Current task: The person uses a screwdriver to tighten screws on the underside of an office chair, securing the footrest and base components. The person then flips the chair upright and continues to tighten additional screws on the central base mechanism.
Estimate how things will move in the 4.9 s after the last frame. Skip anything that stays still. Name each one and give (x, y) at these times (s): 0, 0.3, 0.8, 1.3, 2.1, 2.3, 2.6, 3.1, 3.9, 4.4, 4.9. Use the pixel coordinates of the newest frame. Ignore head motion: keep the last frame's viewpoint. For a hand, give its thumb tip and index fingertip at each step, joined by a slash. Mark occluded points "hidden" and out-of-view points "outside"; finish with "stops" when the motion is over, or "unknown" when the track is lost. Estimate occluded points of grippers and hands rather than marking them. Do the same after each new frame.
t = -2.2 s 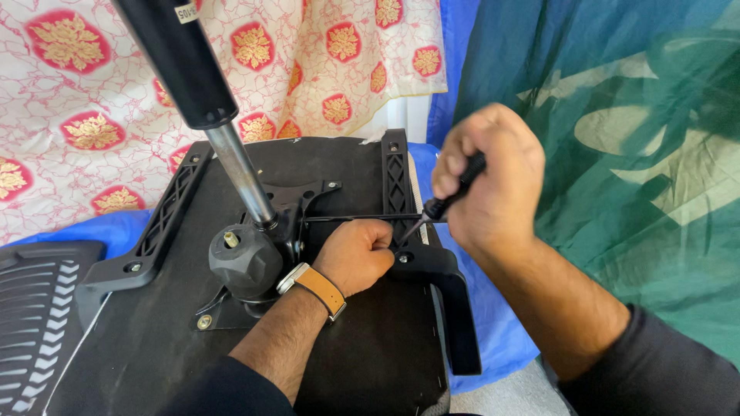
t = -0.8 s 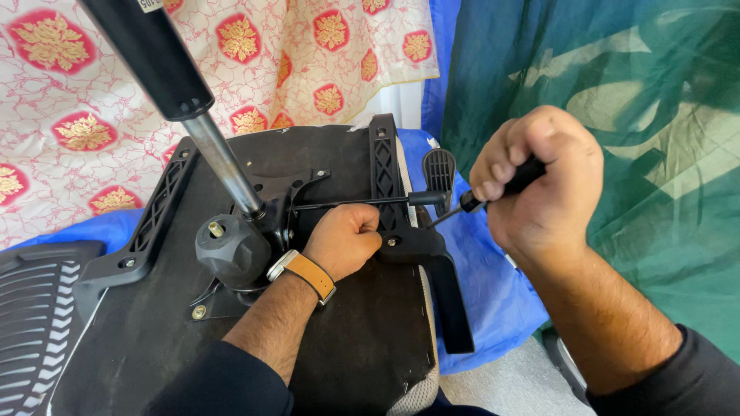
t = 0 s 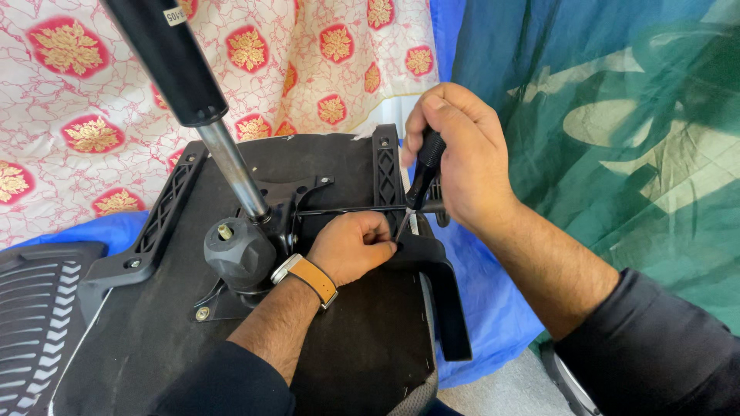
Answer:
black-handled screwdriver: (422, 179) (414, 181) (420, 173) (419, 176) (401, 180) (399, 174) (386, 171) (394, 181) (391, 174) (393, 182) (405, 179)
left hand: (391, 250)/(374, 249) (399, 254)/(393, 242) (401, 249)/(394, 248) (404, 251)/(394, 249) (407, 253)/(398, 249) (404, 252)/(391, 250) (400, 252)/(388, 249) (399, 253)/(391, 251) (399, 251)/(396, 251) (401, 256)/(396, 253) (403, 250)/(395, 247)
right hand: (433, 99)/(420, 123) (416, 103)/(390, 118) (413, 137)/(417, 142) (419, 117)/(417, 124) (375, 144)/(358, 132) (387, 151)/(381, 145) (361, 143)/(371, 146) (390, 121)/(373, 133) (369, 144)/(375, 152) (374, 133)/(361, 146) (398, 100)/(383, 109)

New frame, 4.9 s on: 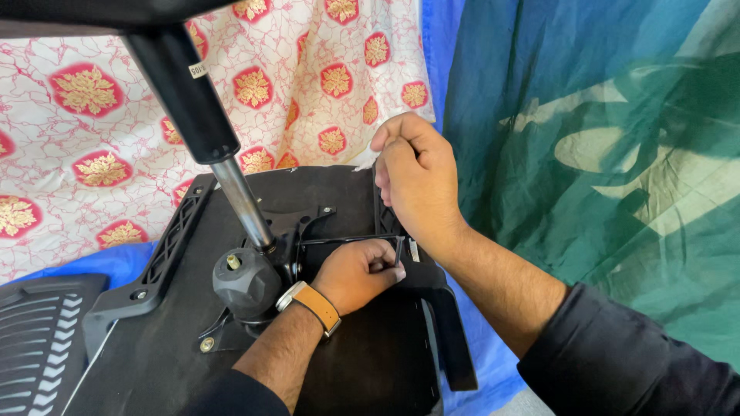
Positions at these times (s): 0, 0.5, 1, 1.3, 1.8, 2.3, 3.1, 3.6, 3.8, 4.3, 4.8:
black-handled screwdriver: (401, 210) (379, 196) (377, 190) (373, 191) (396, 185) (344, 225) (324, 253) (319, 253) (320, 253) (314, 257) (249, 291)
black office chair seat with base: (272, 287) (272, 287) (272, 287) (265, 309) (264, 297) (272, 322) (274, 323) (254, 335) stops
left hand: (401, 276)/(393, 273) (399, 277)/(400, 259) (298, 378)/(290, 347) (305, 389)/(313, 334) (276, 327)/(238, 304) (290, 266)/(243, 255) (299, 272)/(248, 250) (303, 317)/(258, 307) (307, 315)/(264, 304) (328, 328)/(295, 296) (312, 321)/(301, 316)
right hand: (392, 140)/(379, 148) (367, 213)/(367, 206) (365, 209)/(366, 213) (363, 204)/(366, 215) (385, 181)/(383, 194) (334, 224)/(336, 226) (308, 243)/(319, 267) (313, 242)/(319, 281) (313, 243)/(320, 282) (298, 271)/(297, 280) (247, 268)/(237, 241)

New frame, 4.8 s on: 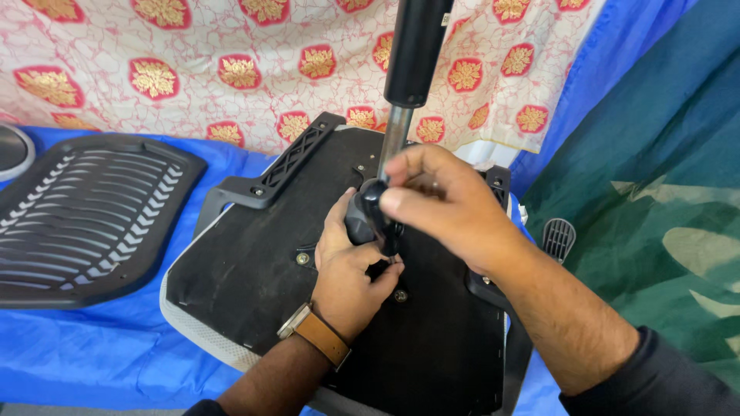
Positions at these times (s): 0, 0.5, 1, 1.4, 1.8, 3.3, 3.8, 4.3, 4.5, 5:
black-handled screwdriver: (382, 220) (450, 221) (451, 229) (440, 231) (441, 238) (432, 228) (448, 236) (432, 227) (432, 230) (456, 226)
left hand: (400, 270)/(395, 261) (385, 260)/(367, 261) (370, 232)/(355, 190) (369, 231)/(358, 192) (369, 233)/(357, 194) (374, 228)/(356, 190) (373, 227)/(356, 192) (375, 224)/(356, 188) (372, 225)/(354, 187) (374, 236)/(355, 185)
right hand: (392, 200)/(389, 174) (495, 159)/(474, 178) (481, 158)/(479, 193) (460, 160)/(465, 199) (460, 193)/(461, 224) (439, 238)/(421, 212) (458, 234)/(485, 205) (428, 228)/(436, 205) (428, 208)/(468, 200) (475, 183)/(476, 192)

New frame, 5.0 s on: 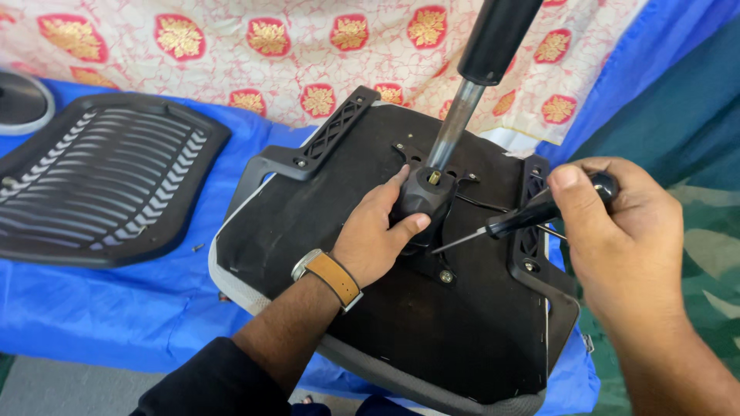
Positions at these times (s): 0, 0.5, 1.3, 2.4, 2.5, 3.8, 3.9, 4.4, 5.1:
black-handled screwdriver: (532, 213) (531, 178) (524, 190) (379, 164) (379, 164) (372, 177) (372, 177) (350, 165) (364, 161)
black office chair seat with base: (402, 243) (397, 245) (399, 241) (390, 230) stops
left hand: (425, 219)/(406, 165) (450, 249)/(416, 164) (442, 234)/(435, 185) (345, 240)/(347, 228) (347, 238)/(346, 232) stops
right hand: (561, 168)/(556, 179) (596, 105)/(581, 118) (553, 103)/(556, 114) (398, 100)/(399, 115) (398, 103)/(403, 109) (379, 183)/(382, 166) (382, 177)/(390, 167) (351, 128)/(349, 148) (368, 81)/(389, 115)

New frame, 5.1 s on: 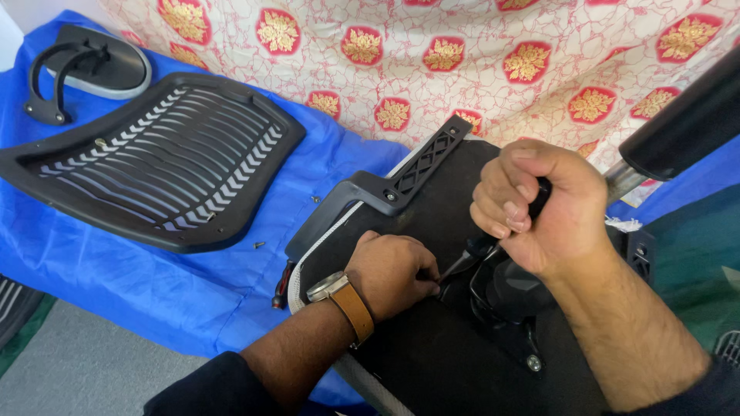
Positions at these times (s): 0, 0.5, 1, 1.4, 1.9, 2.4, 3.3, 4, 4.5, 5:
black-handled screwdriver: (495, 231) (494, 241) (515, 242) (523, 243) (441, 144) (447, 136) (436, 138) (441, 145) (441, 130) (429, 139)
left hand: (433, 292)/(431, 285) (429, 292)/(429, 286) (429, 287)/(427, 278) (398, 236)/(395, 225) (391, 205)/(388, 182) (393, 201)/(391, 190) (388, 194)/(392, 191) (383, 197)/(399, 185) (398, 198)/(397, 191) (393, 203)/(394, 195)
right hand: (528, 148)/(540, 190) (540, 164)/(531, 200) (520, 206)/(526, 208) (530, 203)/(536, 205) (439, 109)/(459, 115) (440, 99)/(459, 107) (436, 118)/(444, 105) (438, 131)/(476, 138) (405, 79)/(424, 102) (431, 46)/(459, 81)

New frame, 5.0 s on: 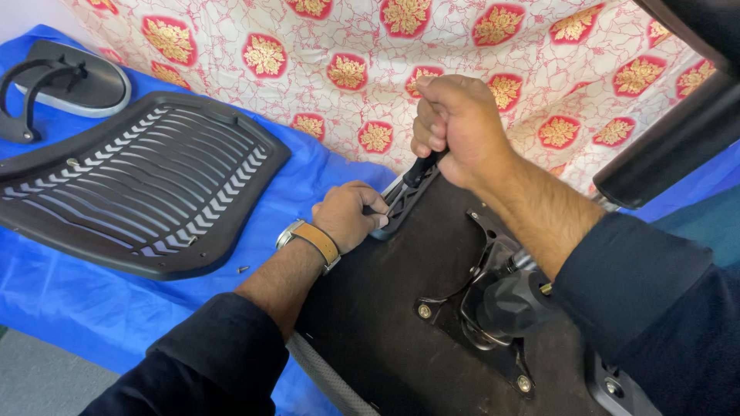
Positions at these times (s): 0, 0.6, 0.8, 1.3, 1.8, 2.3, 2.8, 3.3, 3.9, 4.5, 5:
black-handled screwdriver: (422, 165) (424, 158) (422, 161) (416, 179) (465, 209) (619, 297) (693, 373) (639, 381) outside outside outside
black office chair seat with base: (480, 321) (480, 321) (480, 321) (480, 321) (480, 321) (480, 321) (497, 325) (491, 322) (502, 326) (500, 329) (494, 338)
left hand: (384, 223)/(385, 215) (370, 215)/(383, 212) (359, 212)/(386, 208) (362, 217)/(384, 212) (392, 228)/(395, 213) (422, 228)/(417, 216) (558, 347)/(545, 266) (545, 332)/(537, 284) (519, 328)/(514, 263) (504, 326)/(501, 271) (493, 350)/(482, 293)
right hand: (424, 80)/(450, 112) (422, 74)/(418, 106) (416, 180)/(411, 141) (419, 183)/(425, 172) (456, 215)/(473, 209) (677, 307)/(664, 290) (731, 381)/outside (675, 392)/(690, 375) outside outside outside

